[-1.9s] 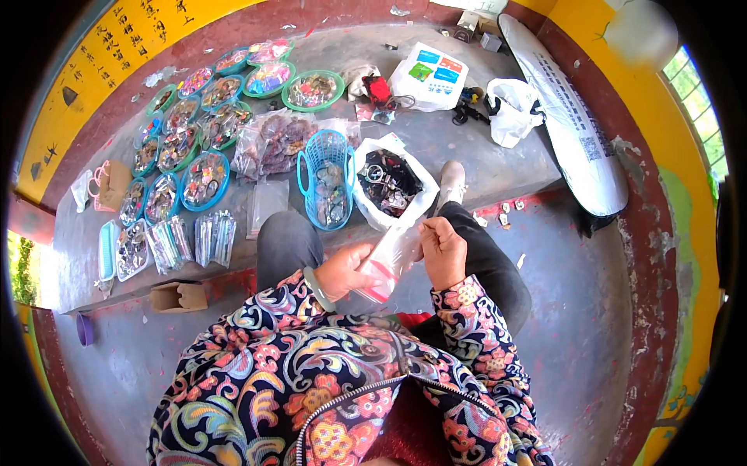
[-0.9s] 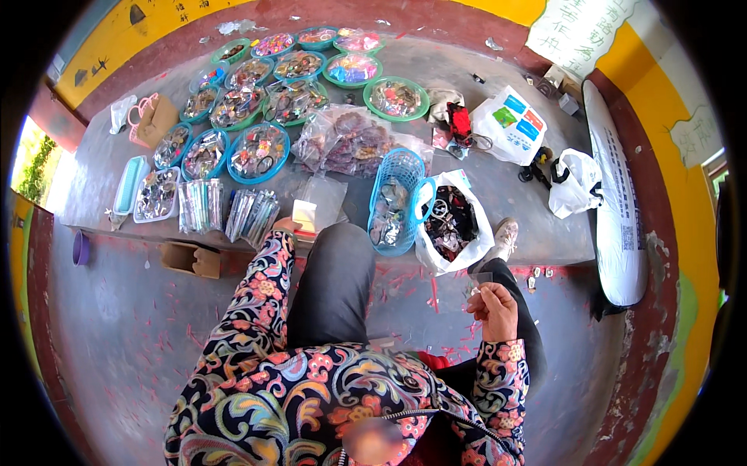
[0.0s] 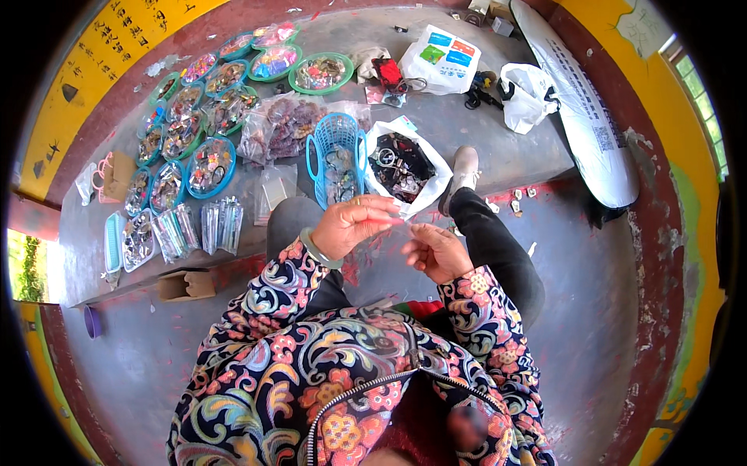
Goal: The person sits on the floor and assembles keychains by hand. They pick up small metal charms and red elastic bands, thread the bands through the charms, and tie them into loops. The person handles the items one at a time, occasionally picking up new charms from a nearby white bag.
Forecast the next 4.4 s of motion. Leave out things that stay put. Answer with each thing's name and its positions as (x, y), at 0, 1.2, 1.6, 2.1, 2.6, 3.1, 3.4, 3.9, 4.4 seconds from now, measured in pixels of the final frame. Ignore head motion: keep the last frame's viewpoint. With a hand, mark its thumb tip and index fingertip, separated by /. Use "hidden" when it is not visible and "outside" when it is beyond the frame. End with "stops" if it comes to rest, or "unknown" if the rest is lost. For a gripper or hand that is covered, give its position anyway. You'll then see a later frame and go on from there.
left hand: (383, 228)/(392, 217) (387, 225)/(392, 225) (383, 221)/(391, 221) (386, 222)/(394, 216) (390, 234)/(394, 234) (385, 226)/(384, 224) (386, 227)/(387, 225) (401, 242)/(400, 237) (389, 232)/(393, 232)
right hand: (419, 229)/(410, 237) (412, 242)/(416, 243) (433, 233)/(436, 232) (429, 244)/(428, 236) (419, 256)/(417, 244) (414, 249)/(416, 228) (426, 234)/(418, 224) (418, 244)/(416, 243) (420, 238)/(416, 224)

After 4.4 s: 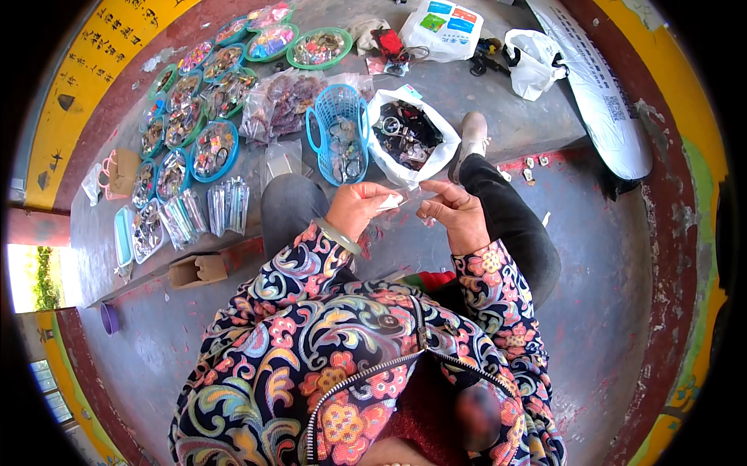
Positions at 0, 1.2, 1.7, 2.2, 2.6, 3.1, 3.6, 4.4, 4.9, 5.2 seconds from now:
single clear zip bag: (402, 202) (393, 209) (404, 207) (416, 218) (400, 203) (398, 210) stops
left hand: (393, 199)/(398, 198) (397, 215)/(393, 208) (402, 211)/(400, 206) (413, 219)/(412, 213) (383, 188)/(389, 182) (393, 206)/(404, 192) (388, 196)/(411, 194) (382, 191)/(404, 184) (381, 193)/(395, 191) (383, 193)/(399, 190)
right hand: (426, 204)/(422, 189) (411, 227)/(401, 211) (411, 228)/(409, 222) (414, 234)/(416, 235) (436, 192)/(421, 195) (425, 205)/(405, 203) (424, 208)/(403, 212) (427, 207)/(401, 197) (433, 205)/(399, 200) (434, 203)/(402, 201)

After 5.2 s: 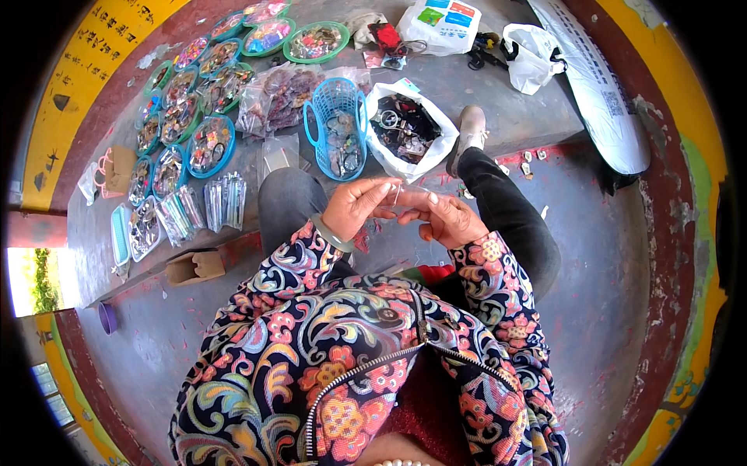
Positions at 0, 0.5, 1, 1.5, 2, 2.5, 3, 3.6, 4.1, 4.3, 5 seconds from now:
single clear zip bag: (394, 200) (392, 201) (406, 208) (404, 202) (399, 200) (378, 192) (382, 196) (390, 203) (383, 198) (383, 205) (386, 237)
black cord with round silver charm: hidden hidden hidden hidden hidden hidden hidden (409, 140) (430, 133) (434, 162) (418, 196)
left hand: (383, 186)/(399, 182) (381, 192)/(392, 192) (401, 207)/(407, 189) (402, 204)/(403, 196) (396, 198)/(403, 196) (372, 188)/(376, 185) (385, 196)/(387, 190) (390, 202)/(391, 197) (379, 199)/(382, 197) (378, 202)/(386, 195) (398, 185)/(410, 199)
right hand: (435, 195)/(402, 194) (418, 205)/(397, 201) (416, 220)/(408, 208) (409, 223)/(409, 216) (406, 220)/(405, 213) (396, 182)/(394, 177) (410, 146)/(409, 144) (408, 142)/(409, 139) (441, 120)/(437, 122) (447, 158)/(444, 157) (430, 198)/(435, 189)

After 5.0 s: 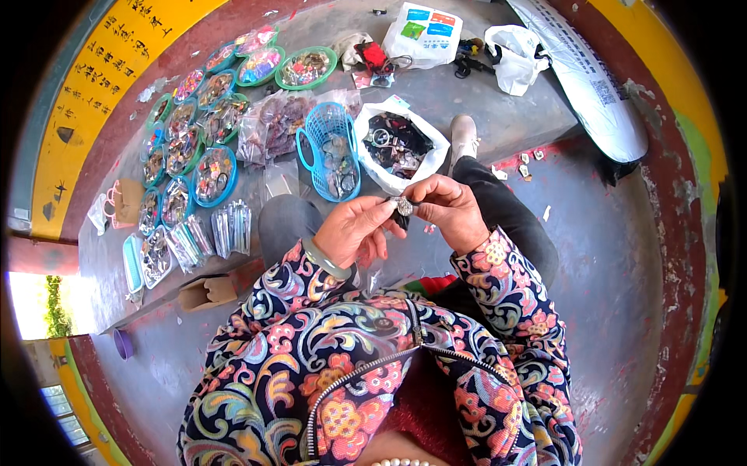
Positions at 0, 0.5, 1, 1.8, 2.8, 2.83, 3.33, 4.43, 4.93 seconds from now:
single clear zip bag: (376, 253) (372, 246) (370, 249) (378, 252) (374, 240) (374, 240) (365, 240) (369, 209) (361, 205)
black cord with round silver charm: (403, 211) (391, 217) (392, 216) (402, 200) (404, 209) (404, 209) (392, 213) (420, 187) (420, 185)
left hand: (382, 203)/(397, 215) (381, 205)/(386, 214) (376, 204)/(385, 212) (390, 218)/(385, 211) (386, 208)/(386, 203) (385, 208)/(386, 204) (374, 212)/(381, 212) (361, 199)/(373, 198) (358, 195)/(366, 196)
right hand: (415, 212)/(418, 202) (403, 220)/(395, 206) (403, 218)/(403, 213) (412, 196)/(412, 196) (405, 218)/(411, 207) (405, 218)/(410, 207) (405, 218)/(408, 206) (432, 177)/(434, 178) (434, 177)/(434, 176)

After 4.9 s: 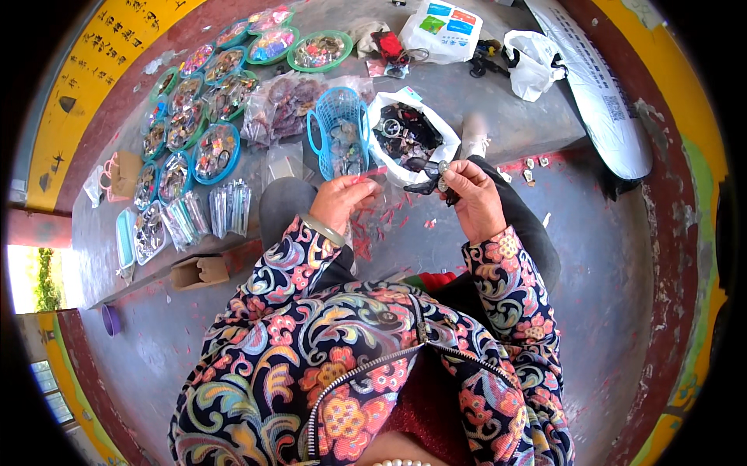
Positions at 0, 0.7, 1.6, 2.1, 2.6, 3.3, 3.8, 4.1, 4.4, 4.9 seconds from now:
single clear zip bag: (370, 195) (386, 215) (395, 220) (396, 221) (396, 224) (398, 225) (395, 230) (395, 230) (405, 220) (409, 209)
black cord with round silver charm: (434, 179) (412, 201) (410, 211) (407, 215) (402, 221) (402, 223) (398, 228) (396, 230) (407, 218) (411, 210)
left hand: (368, 184)/(375, 185) (392, 210)/(398, 204) (385, 213)/(395, 209) (391, 213)/(400, 216) (393, 209)/(404, 216) (396, 210)/(407, 210) (398, 208)/(409, 211) (400, 207)/(411, 211) (401, 212)/(411, 213) (407, 209)/(414, 209)
right hand: (449, 173)/(449, 172) (422, 205)/(425, 193) (424, 214)/(421, 203) (416, 216)/(416, 204) (413, 220)/(410, 208) (414, 219)/(415, 210) (408, 228)/(405, 214) (407, 229)/(403, 210) (405, 228)/(405, 194) (401, 224)/(398, 203)

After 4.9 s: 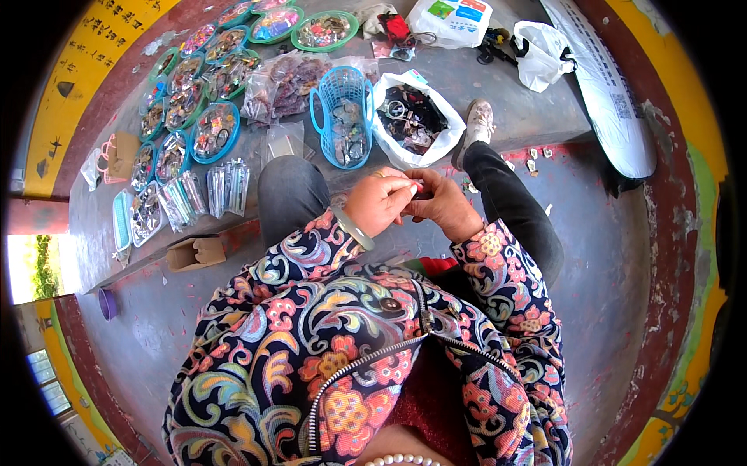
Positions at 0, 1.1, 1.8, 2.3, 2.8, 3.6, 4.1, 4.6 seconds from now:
single clear zip bag: (413, 191) (415, 170) (414, 170) (413, 174) (407, 179) (411, 172) (395, 158) (402, 165)
black cord with round silver charm: (416, 192) (415, 170) (413, 173) (411, 177) (407, 180) (411, 172) (399, 160) (408, 168)
left hand: (411, 191)/(419, 192) (399, 155)/(413, 145) (401, 165)/(403, 131) (404, 167)/(415, 150) (397, 159)/(408, 151) (399, 163)/(409, 163) (376, 148)/(393, 152) (388, 157)/(410, 164)
right hand: (405, 206)/(402, 185) (419, 183)/(418, 172) (418, 184)/(421, 178) (415, 186)/(417, 178) (412, 189)/(416, 183) (421, 178)/(423, 171) (434, 171)/(433, 165) (432, 175)/(435, 172)

